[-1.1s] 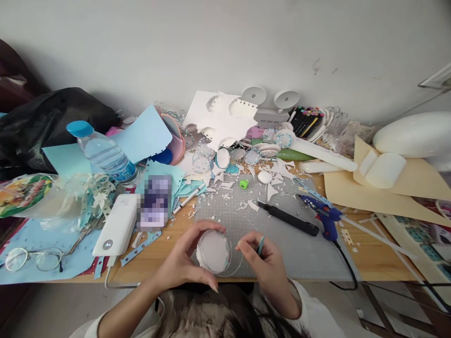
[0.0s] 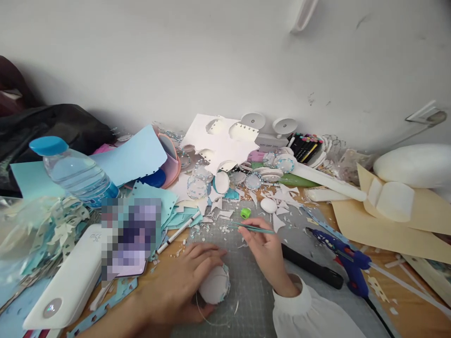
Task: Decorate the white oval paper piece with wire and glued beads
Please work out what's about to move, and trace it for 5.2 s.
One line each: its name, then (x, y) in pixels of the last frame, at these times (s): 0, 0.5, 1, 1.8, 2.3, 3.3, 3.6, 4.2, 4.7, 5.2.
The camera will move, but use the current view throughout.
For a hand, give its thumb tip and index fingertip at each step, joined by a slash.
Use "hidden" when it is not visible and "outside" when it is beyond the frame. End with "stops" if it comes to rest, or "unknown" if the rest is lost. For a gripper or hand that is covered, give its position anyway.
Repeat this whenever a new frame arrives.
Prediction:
white oval paper piece with wire loop: (215, 284) (214, 284) (217, 293) stops
teal tweezers: (254, 228) (242, 239) (225, 243) (236, 244) (235, 252) (231, 256) (230, 253) (231, 252) (237, 247) (231, 250)
left hand: (209, 306)/(229, 266) (206, 302)/(221, 267) (192, 267)/(205, 252) (200, 246)/(208, 240) (175, 225)/(174, 251) (180, 231)/(188, 231) (180, 231)/(188, 234) (182, 232)/(190, 233) stops
right hand: (241, 228)/(242, 228) (229, 235)/(230, 238) (212, 243)/(213, 245) (227, 246)/(234, 249) (223, 253)/(228, 257) (220, 258)/(223, 262) (221, 252)/(223, 258) (220, 254)/(223, 258) (225, 247)/(232, 250) (222, 252)/(224, 255)

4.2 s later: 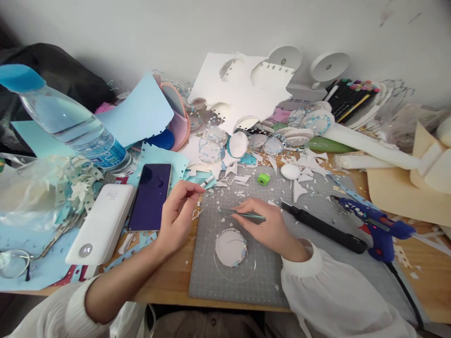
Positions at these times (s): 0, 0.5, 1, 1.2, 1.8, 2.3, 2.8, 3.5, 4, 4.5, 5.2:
teal tweezers: (247, 214) (254, 209) (246, 212) (248, 210) (271, 201) (273, 201) (259, 210) (281, 215) (213, 244) (191, 242) (200, 247)
blue hot glue gun: (373, 222) (373, 222) (373, 222) (373, 222) (373, 222) (373, 222) (373, 222) (373, 222) (373, 222) (373, 222) (358, 199)
left hand: (195, 193)/(202, 194) (197, 194)/(205, 196) (196, 194)/(205, 197) (196, 194)/(205, 196) (218, 209)/(217, 209) (218, 202)/(219, 204) (216, 205)/(219, 211) (211, 201)/(219, 205) (214, 208)/(207, 229) (214, 208)/(201, 229) (221, 223)/(203, 244)
right hand: (234, 215)/(237, 219) (241, 209)/(248, 212) (236, 214)/(239, 216) (237, 210)/(241, 214) (259, 200)/(269, 203) (260, 201)/(271, 205) (250, 210)/(260, 212) (260, 208)/(268, 215) (245, 249)/(227, 247) unknown

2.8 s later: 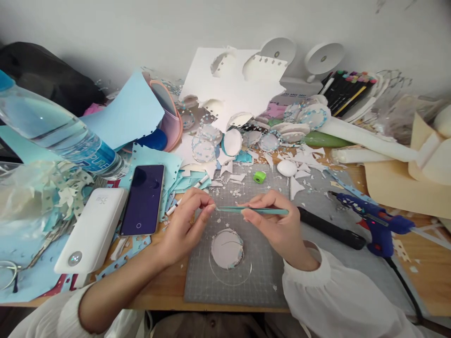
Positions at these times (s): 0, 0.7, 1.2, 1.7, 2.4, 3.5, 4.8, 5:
teal tweezers: (254, 210) (275, 215) (206, 248) (183, 247) (193, 252) (194, 255) (201, 251) (199, 246)
blue hot glue gun: (372, 217) (372, 217) (372, 217) (372, 217) (355, 196) (276, 210) (373, 213) (373, 213)
left hand: (209, 206)/(212, 213) (204, 203)/(212, 207) (206, 210)/(201, 232) (206, 211)/(194, 232) (214, 225)/(196, 248) (217, 231)/(194, 250) (208, 214)/(214, 234) (206, 211)/(210, 231)
right hand: (244, 211)/(255, 212) (254, 209)/(262, 216) (239, 253)/(220, 251) unknown

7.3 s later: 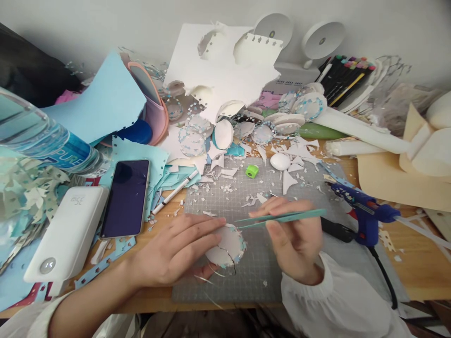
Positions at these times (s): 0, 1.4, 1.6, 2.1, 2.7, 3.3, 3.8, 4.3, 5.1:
white oval paper piece with wire loop: (226, 247) (223, 250) (224, 254) (219, 259) stops
teal tweezers: (280, 218) (264, 206) (287, 189) (294, 173) (228, 214) (257, 189) (254, 191) (240, 209) (262, 189)
left hand: (213, 263)/(219, 238) (215, 266)/(224, 238) (218, 269)/(229, 238) (217, 288)/(229, 242) (187, 221)/(195, 209) (179, 203)/(181, 191) (167, 206)/(179, 198) (200, 216)/(204, 213) (184, 207)/(192, 206)
right hand: (269, 219)/(272, 216) (257, 204)/(258, 204) (279, 190)/(281, 188) (272, 177)/(280, 173) (214, 216)/(216, 214) (245, 192)/(244, 190) (245, 191)/(242, 189) (234, 210)/(237, 210) (249, 188)/(250, 188)

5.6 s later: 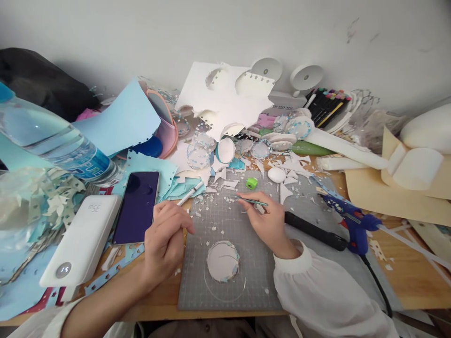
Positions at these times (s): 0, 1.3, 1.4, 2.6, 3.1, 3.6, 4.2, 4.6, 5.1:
teal tweezers: (253, 201) (243, 194) (240, 197) (242, 216) (241, 218) (240, 217) (245, 218) stops
left hand: (181, 217)/(193, 236) (176, 216)/(190, 230) (177, 215)/(191, 226) (208, 230)/(213, 225) (206, 231)/(210, 230) (207, 232)/(213, 229) (208, 231)/(214, 229) stops
right hand: (242, 200)/(239, 199) (234, 196)/(232, 195) (232, 196)/(230, 195) (237, 214)/(240, 215) (239, 216)/(240, 217) (239, 215)/(240, 217) (242, 217)/(244, 218) stops

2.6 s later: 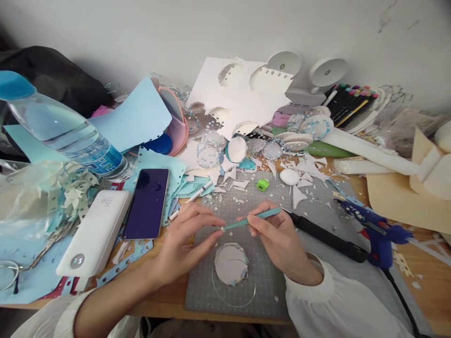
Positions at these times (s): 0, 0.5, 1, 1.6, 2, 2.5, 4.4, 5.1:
teal tweezers: (254, 219) (253, 221) (252, 220) (258, 221) (259, 219) (259, 221) (194, 260) (196, 261)
blue hot glue gun: (373, 226) (373, 226) (373, 226) (373, 226) (373, 226) (373, 226) (382, 232) (347, 214)
left hand: (217, 231)/(223, 227) (216, 232)/(220, 231) (217, 233)/(223, 231) (218, 233)/(225, 230) (219, 229)/(223, 231) (218, 229)/(222, 232) (212, 228)/(202, 251) (216, 231)/(203, 254)
right hand: (249, 216)/(252, 218) (251, 219)/(252, 219) (251, 218)/(252, 219) (254, 220)/(257, 221) (258, 218)/(260, 219) (256, 221)/(259, 221) (361, 239)/(369, 243) (302, 212)/(313, 225)

